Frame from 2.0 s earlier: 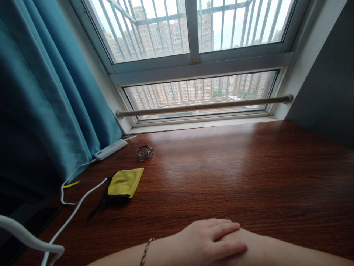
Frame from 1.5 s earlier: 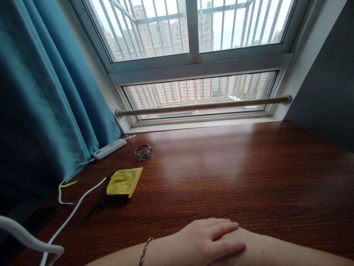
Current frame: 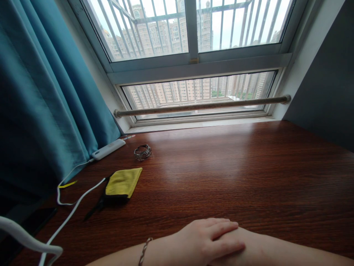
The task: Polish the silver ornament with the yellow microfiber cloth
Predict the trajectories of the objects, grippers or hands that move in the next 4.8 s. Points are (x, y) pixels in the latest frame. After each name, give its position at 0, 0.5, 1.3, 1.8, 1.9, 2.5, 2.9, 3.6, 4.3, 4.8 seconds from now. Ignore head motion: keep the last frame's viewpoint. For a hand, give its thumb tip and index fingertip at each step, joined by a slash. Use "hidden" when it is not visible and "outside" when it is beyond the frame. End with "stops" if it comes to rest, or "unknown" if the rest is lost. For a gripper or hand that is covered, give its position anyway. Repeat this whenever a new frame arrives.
right hand: outside outside outside outside outside outside outside outside outside outside/(210, 265)

